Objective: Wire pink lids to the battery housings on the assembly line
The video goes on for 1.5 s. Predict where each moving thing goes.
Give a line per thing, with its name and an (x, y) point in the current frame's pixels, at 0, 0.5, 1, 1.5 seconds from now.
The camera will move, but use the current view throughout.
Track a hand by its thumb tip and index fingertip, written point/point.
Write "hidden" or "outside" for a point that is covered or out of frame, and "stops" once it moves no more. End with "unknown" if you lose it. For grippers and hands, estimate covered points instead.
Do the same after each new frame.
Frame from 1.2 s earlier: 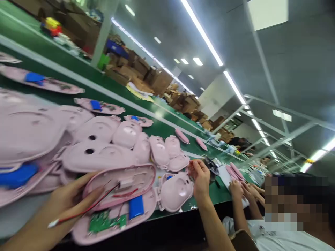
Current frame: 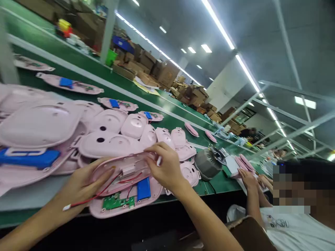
pink lid with red wires: (124, 173) (124, 169) (130, 172) (122, 169)
left hand: (120, 171)/(122, 160) (113, 170)/(117, 160) (121, 170)/(124, 167) (112, 173)/(116, 166)
right hand: (155, 158)/(152, 154) (215, 157)/(211, 159) (184, 164)/(183, 164) (113, 188)/(117, 195)

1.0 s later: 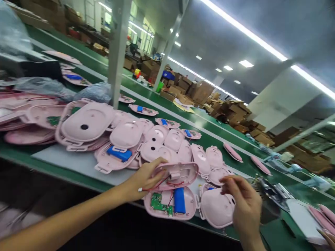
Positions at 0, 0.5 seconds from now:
pink lid with red wires: (174, 176) (168, 171)
left hand: (168, 172)/(169, 171) (161, 173)/(164, 168)
right hand: (224, 183)/(222, 183) (161, 185)/(163, 193)

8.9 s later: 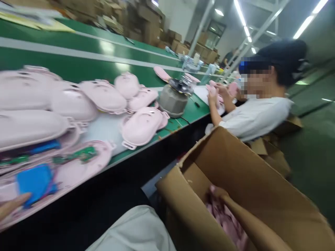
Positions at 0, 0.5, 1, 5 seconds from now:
pink housing with blue battery and circuit board: hidden (65, 184) (77, 182) outside
pink lid with red wires: hidden hidden (153, 144) (1, 165)

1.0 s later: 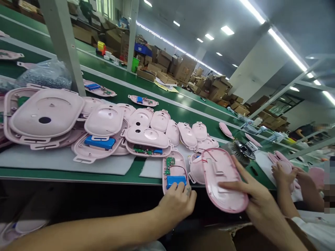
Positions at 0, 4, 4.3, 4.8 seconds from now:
pink housing with blue battery and circuit board: (175, 176) (147, 177) stops
pink lid with red wires: (224, 180) (165, 151) (160, 153) (161, 161)
right hand: (236, 193)/(227, 185) (176, 148)/(170, 141) (173, 150)/(167, 145) (172, 153)/(166, 149)

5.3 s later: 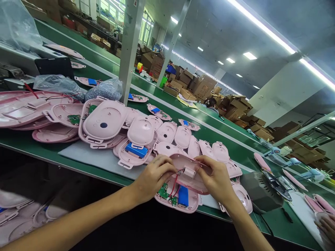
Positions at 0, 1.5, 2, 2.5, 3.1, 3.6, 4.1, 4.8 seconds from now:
pink lid with red wires: (188, 173) (176, 162) (178, 160) (177, 161) (180, 168) (176, 171) (170, 171) (171, 162)
left hand: (172, 172)/(177, 173) (167, 162)/(168, 156) (170, 160)/(168, 152) (172, 159)/(167, 151) (170, 167)/(168, 159) (170, 171)/(172, 161) (167, 171)/(170, 160) (166, 159)/(165, 153)

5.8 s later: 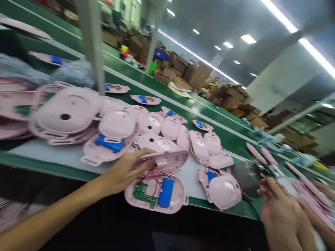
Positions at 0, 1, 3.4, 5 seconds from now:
pink lid with red wires: (163, 162) (148, 161) hidden hidden
left hand: (151, 161)/(156, 156) (131, 166)/(138, 157) (180, 104)/(178, 100) unknown

